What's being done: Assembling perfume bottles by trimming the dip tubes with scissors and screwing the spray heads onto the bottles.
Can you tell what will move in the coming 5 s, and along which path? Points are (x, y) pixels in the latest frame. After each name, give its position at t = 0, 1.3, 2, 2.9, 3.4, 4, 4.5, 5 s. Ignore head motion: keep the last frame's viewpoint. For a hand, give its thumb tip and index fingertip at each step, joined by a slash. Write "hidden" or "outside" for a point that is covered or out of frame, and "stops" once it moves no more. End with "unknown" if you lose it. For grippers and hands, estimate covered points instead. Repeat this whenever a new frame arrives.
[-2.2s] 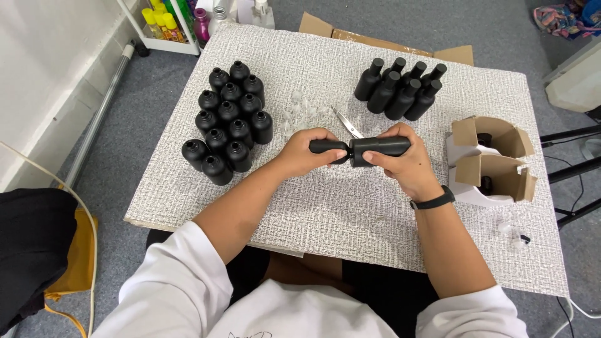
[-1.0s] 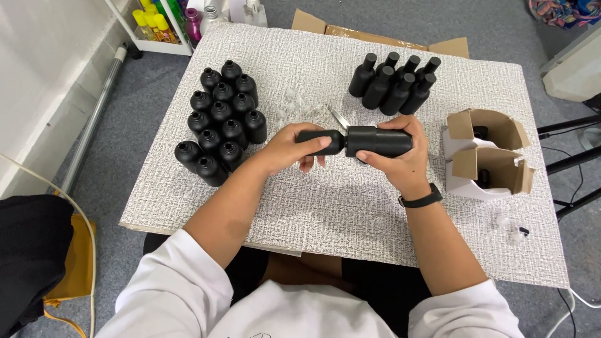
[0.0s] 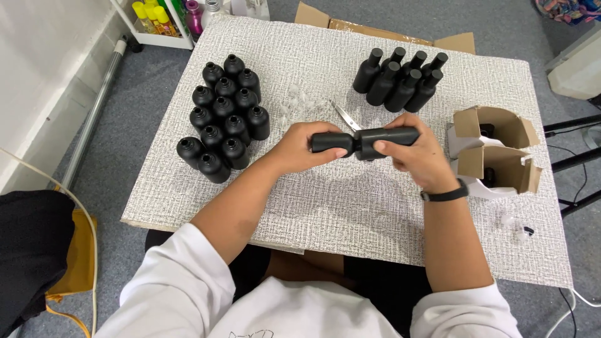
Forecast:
black perfume bottle: (332, 143) (344, 138) (344, 144) (334, 134) (330, 134) (332, 149) (329, 150) (328, 155)
black cylindrical pressing tool: (386, 142) (433, 141) (433, 141) (433, 141) (420, 125) (391, 140) (379, 141) (378, 145)
left hand: (343, 152)/(344, 135) (345, 147)/(346, 120) (340, 148)/(347, 118) (343, 143)/(346, 110) (338, 131)/(338, 125) (342, 147)/(340, 145) (340, 147)/(336, 146) (341, 149)/(336, 151)
right hand: (376, 144)/(387, 130) (331, 160)/(341, 142) (343, 162)/(333, 148) (408, 116)/(425, 104) (428, 107)/(434, 108) (403, 118)/(403, 126) (383, 126)/(387, 126) (364, 158)/(385, 135)

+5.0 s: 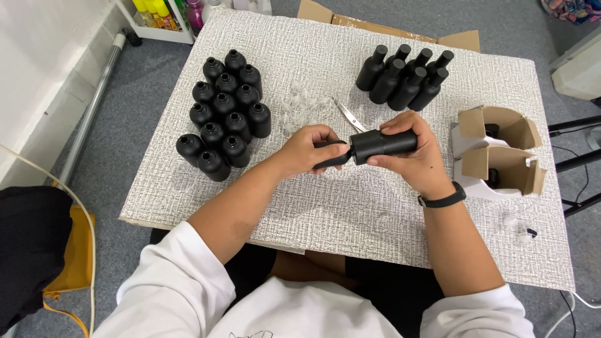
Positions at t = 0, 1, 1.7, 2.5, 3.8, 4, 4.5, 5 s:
black perfume bottle: (331, 154) (338, 140) (341, 135) (338, 148) (342, 145) stops
black cylindrical pressing tool: (383, 145) (416, 129) (447, 133) stops
left hand: (344, 147)/(339, 149) (352, 150)/(346, 130) (347, 139)/(343, 113) (338, 122)/(347, 118) (337, 121)/(341, 115) (341, 121)/(344, 116) stops
right hand: (368, 157)/(390, 134) (391, 137)/(438, 97) (387, 122)/(397, 109) (339, 163)/(329, 148) (354, 156)/(343, 146) (349, 156)/(342, 148) (342, 165)/(338, 140) (351, 152)/(341, 140)

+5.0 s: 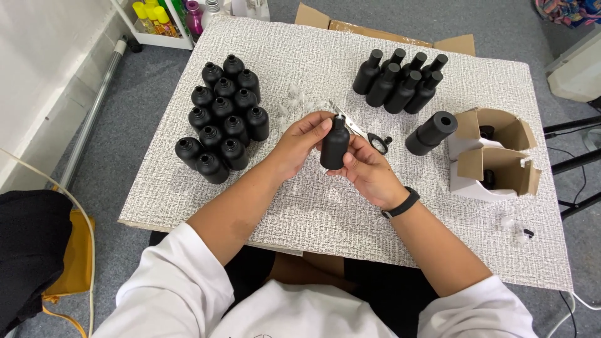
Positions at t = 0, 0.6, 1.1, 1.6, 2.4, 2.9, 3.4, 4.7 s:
black perfume bottle: (334, 145) (335, 145) (333, 146) (334, 148) (322, 131) (324, 136) (328, 142) (329, 125)
small black spray head: (389, 140) (389, 140) (389, 140) (389, 140) (388, 140) (382, 124) (379, 128) (386, 121)
left hand: (331, 121)/(340, 120) (333, 125)/(335, 118) (328, 120)/(334, 117) (337, 128)/(348, 125) (332, 120)/(336, 112) (337, 134)/(336, 121) (343, 143)/(342, 130) (335, 131)/(331, 115)
right hand: (345, 154)/(335, 142) (337, 161)/(337, 138) (345, 154)/(335, 141) (343, 152)/(336, 137) (396, 143)/(385, 133) (386, 126)/(382, 115) (391, 127)/(385, 127) (392, 126)/(392, 116)

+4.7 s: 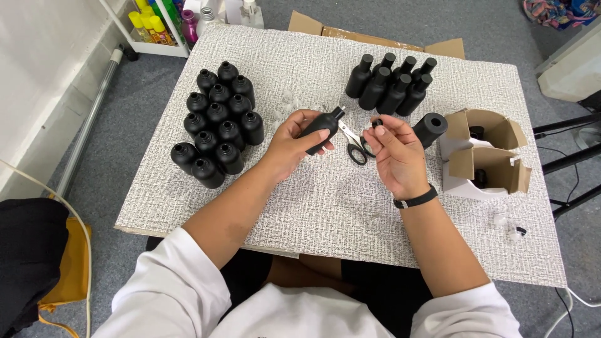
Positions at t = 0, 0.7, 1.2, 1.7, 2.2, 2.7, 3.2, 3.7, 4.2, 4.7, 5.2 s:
black perfume bottle: (320, 129) (323, 136) (322, 137) (324, 138) (325, 139) (324, 139) (324, 140) (324, 141) (325, 139) (325, 135) (329, 133)
small black spray head: (377, 123) (369, 130) (367, 132) (364, 134) (363, 135) (364, 137) (365, 138) (363, 139) (361, 138) (362, 133) (360, 130)
left hand: (326, 133)/(322, 118) (334, 147)/(329, 121) (332, 147)/(329, 122) (335, 150)/(331, 121) (336, 150)/(331, 122) (334, 148)/(330, 123) (335, 149)/(328, 126) (335, 150)/(329, 126) (335, 148)/(329, 125) stops
right hand: (382, 128)/(382, 119) (374, 136)/(373, 122) (372, 136)/(371, 123) (367, 139)/(369, 126) (363, 141)/(368, 128) (367, 142)/(369, 129) (369, 142)/(372, 132) (364, 143)/(369, 133) (359, 143)/(365, 134) (368, 136)/(367, 129) (365, 134)/(364, 125)

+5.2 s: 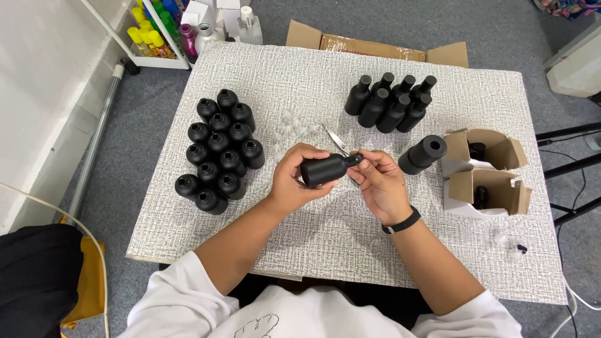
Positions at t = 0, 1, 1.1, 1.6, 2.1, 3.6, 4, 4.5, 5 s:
black perfume bottle: (325, 169) (325, 168) (324, 168) (325, 169) (323, 168) (323, 163) (332, 163) (329, 157) (329, 150)
small black spray head: (358, 158) (358, 157) (357, 157) (357, 159) (358, 169) (356, 160) (338, 137) (330, 128) (331, 124)
left hand: (335, 181)/(324, 158) (336, 179)/(321, 156) (336, 179)/(321, 157) (337, 180)/(322, 157) (334, 179)/(323, 160) (332, 174)/(322, 154) (335, 165)/(329, 146) (322, 156)/(323, 136) (343, 151)/(322, 136)
right hand: (363, 161)/(361, 151) (362, 161)/(361, 153) (363, 161)/(362, 152) (360, 161)/(362, 155) (353, 170)/(359, 167) (357, 161)/(365, 157) (318, 191)/(346, 134) (322, 182)/(342, 137) (319, 172)/(335, 139)

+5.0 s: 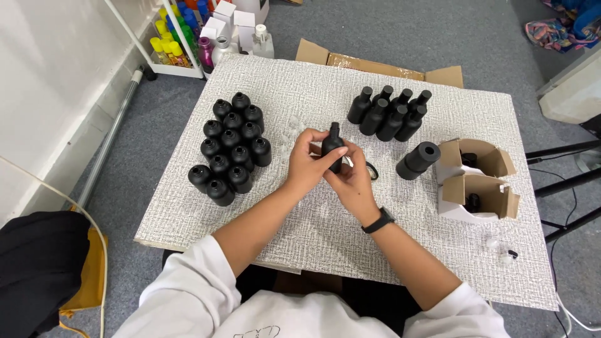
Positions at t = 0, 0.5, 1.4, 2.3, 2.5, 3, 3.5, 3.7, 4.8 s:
small black spray head: (335, 126) (345, 121) (333, 119) (328, 118) (331, 116) (328, 116) (330, 115) (334, 114) (335, 115)
left hand: (345, 150)/(327, 137) (349, 136)/(338, 125) (328, 129)/(335, 123) (325, 128)/(329, 121) (325, 128)/(329, 120) (324, 127)/(329, 119) (324, 128)/(331, 117) (333, 134)/(338, 117) (330, 136)/(336, 120)
right hand: (323, 169)/(339, 139) (326, 156)/(341, 140) (344, 152)/(336, 142) (340, 151)/(336, 138) (345, 149)/(342, 136) (332, 154)/(343, 137) (346, 149)/(337, 140) stops

